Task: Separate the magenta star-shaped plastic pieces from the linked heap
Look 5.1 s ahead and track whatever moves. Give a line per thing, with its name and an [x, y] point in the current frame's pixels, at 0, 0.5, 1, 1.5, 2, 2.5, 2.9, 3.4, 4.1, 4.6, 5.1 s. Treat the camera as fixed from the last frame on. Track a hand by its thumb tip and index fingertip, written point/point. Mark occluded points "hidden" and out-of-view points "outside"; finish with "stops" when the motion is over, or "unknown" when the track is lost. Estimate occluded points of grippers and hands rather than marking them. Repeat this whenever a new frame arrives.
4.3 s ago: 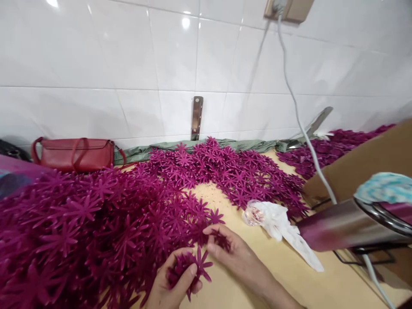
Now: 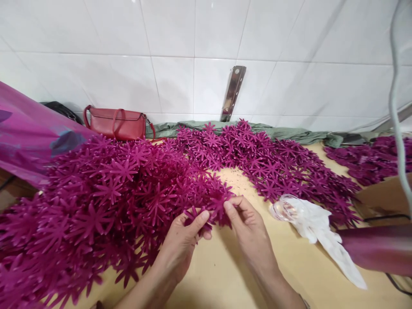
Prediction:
small stack of magenta star-shaped plastic pieces: [200, 218] [199, 212] [199, 217] [203, 217] [197, 212] [205, 215] [198, 207] [202, 220] [188, 214] [197, 220] [186, 217]
left hand: [209, 210]/[207, 211] [204, 205]/[206, 205] [199, 205]/[202, 204] [211, 212]/[210, 213] [198, 206]/[200, 205] [214, 212]/[210, 212] [199, 205]/[195, 207] [206, 219]/[203, 217] [194, 219]/[191, 207] [201, 228]/[195, 211] [195, 219]/[194, 213]
right hand: [227, 200]/[225, 210] [225, 205]/[223, 192] [234, 199]/[227, 199] [212, 219]/[213, 201] [224, 203]/[221, 198] [214, 213]/[212, 203] [228, 201]/[223, 195] [208, 219]/[208, 213] [213, 212]/[218, 212] [199, 226]/[204, 210] [212, 212]/[209, 211]

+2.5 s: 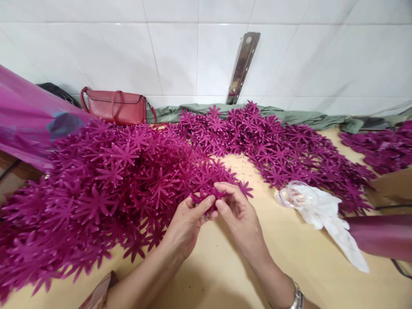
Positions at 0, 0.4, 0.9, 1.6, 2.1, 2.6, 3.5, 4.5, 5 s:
small stack of magenta star-shaped plastic pieces: [209, 199] [201, 191] [205, 204] [191, 198] [199, 204] [188, 201] [187, 201] [146, 181] [170, 192]
left hand: [218, 196]/[214, 197] [202, 189]/[198, 192] [209, 203]/[206, 202] [197, 203]/[194, 191] [204, 211]/[198, 196] [198, 204]/[197, 197] [198, 205]/[193, 190] [165, 181]/[154, 173] [174, 195]/[180, 188]
right hand: [217, 197]/[216, 188] [233, 186]/[228, 180] [211, 203]/[212, 197] [216, 196]/[222, 197] [202, 210]/[207, 194] [215, 197]/[212, 196] [209, 203]/[212, 196] [209, 197]/[211, 199] [216, 177]/[218, 188]

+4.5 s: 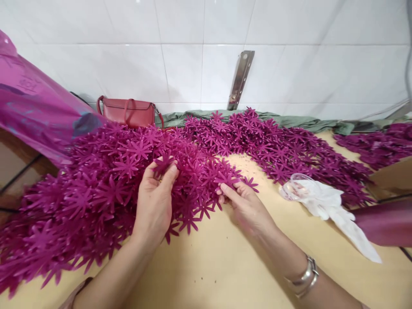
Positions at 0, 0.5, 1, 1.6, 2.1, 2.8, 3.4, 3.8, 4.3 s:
small stack of magenta star-shaped plastic pieces: [164, 166] [186, 174] [202, 196] [198, 199] [199, 198] [197, 198] [195, 198] [209, 206] [204, 206]
left hand: [181, 165]/[170, 160] [190, 175]/[194, 172] [201, 193]/[204, 192] [202, 192]/[204, 197] [204, 195]/[204, 198] [204, 195]/[200, 202] [195, 189]/[194, 191] [209, 202]/[211, 201] [211, 206]/[206, 206]
right hand: [220, 184]/[221, 188] [225, 168]/[226, 180] [212, 195]/[214, 199] [211, 191]/[215, 178] [212, 187]/[212, 192] [203, 202]/[202, 189] [234, 171]/[227, 177] [226, 185]/[215, 171] [205, 206]/[204, 203]

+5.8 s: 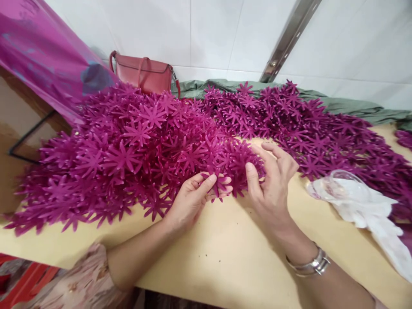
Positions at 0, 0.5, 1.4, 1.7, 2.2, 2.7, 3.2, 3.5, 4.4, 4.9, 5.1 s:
small stack of magenta star-shaped plastic pieces: [216, 182] [215, 185] [221, 182] [221, 178] [219, 183] [217, 181] [218, 184] [217, 183] [197, 125] [202, 143] [225, 178]
left hand: [220, 175]/[221, 178] [221, 176]/[220, 179] [225, 181]/[225, 181] [220, 177]/[218, 179] [221, 177]/[217, 183] [217, 175]/[215, 176] [225, 182]/[218, 179] [225, 180]/[218, 179] [200, 134]/[201, 128] [200, 148]/[201, 142] [227, 174]/[228, 173]
right hand: [248, 167]/[247, 152] [243, 166]/[237, 175] [232, 172]/[231, 182] [245, 164]/[234, 168] [241, 166]/[237, 170] [247, 162]/[246, 160] [230, 180]/[231, 165] [240, 167]/[237, 175] [223, 174]/[219, 158] [225, 158]/[219, 148] [244, 158]/[233, 154]

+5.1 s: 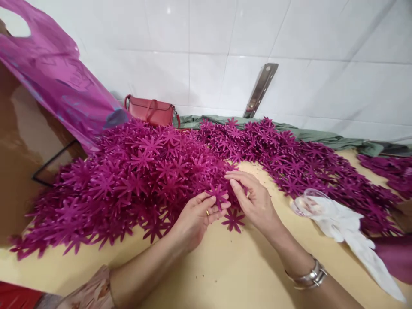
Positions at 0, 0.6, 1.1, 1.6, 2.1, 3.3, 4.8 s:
small stack of magenta star-shaped plastic pieces: [217, 197] [221, 195] [214, 198] [204, 179] [219, 195] [216, 193] hidden
left hand: [218, 193]/[219, 192] [221, 198]/[219, 203] [218, 193]/[218, 195] [207, 183]/[207, 181] [223, 194]/[224, 190] [214, 191]/[213, 196] [202, 184]/[195, 169]
right hand: [231, 180]/[223, 177] [230, 188]/[231, 191] [252, 178]/[246, 175] [236, 192]/[228, 164] [284, 183]/[253, 175] [242, 183]/[238, 180] [245, 205]/[237, 194]

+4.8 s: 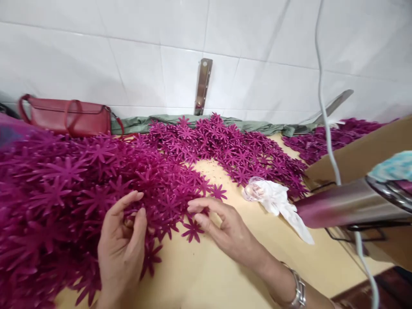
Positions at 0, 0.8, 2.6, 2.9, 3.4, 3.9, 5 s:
magenta star-shaped plastic piece: hidden hidden [165, 207] [177, 226] [188, 233] [179, 221] [178, 218]
left hand: [145, 208]/[134, 192] [217, 245]/[223, 225] [162, 205]/[165, 193] [174, 220]/[178, 206] [190, 228]/[185, 225] [170, 212]/[181, 206] [162, 208]/[183, 202]
right hand: [193, 220]/[185, 210] [216, 156]/[212, 151] unknown

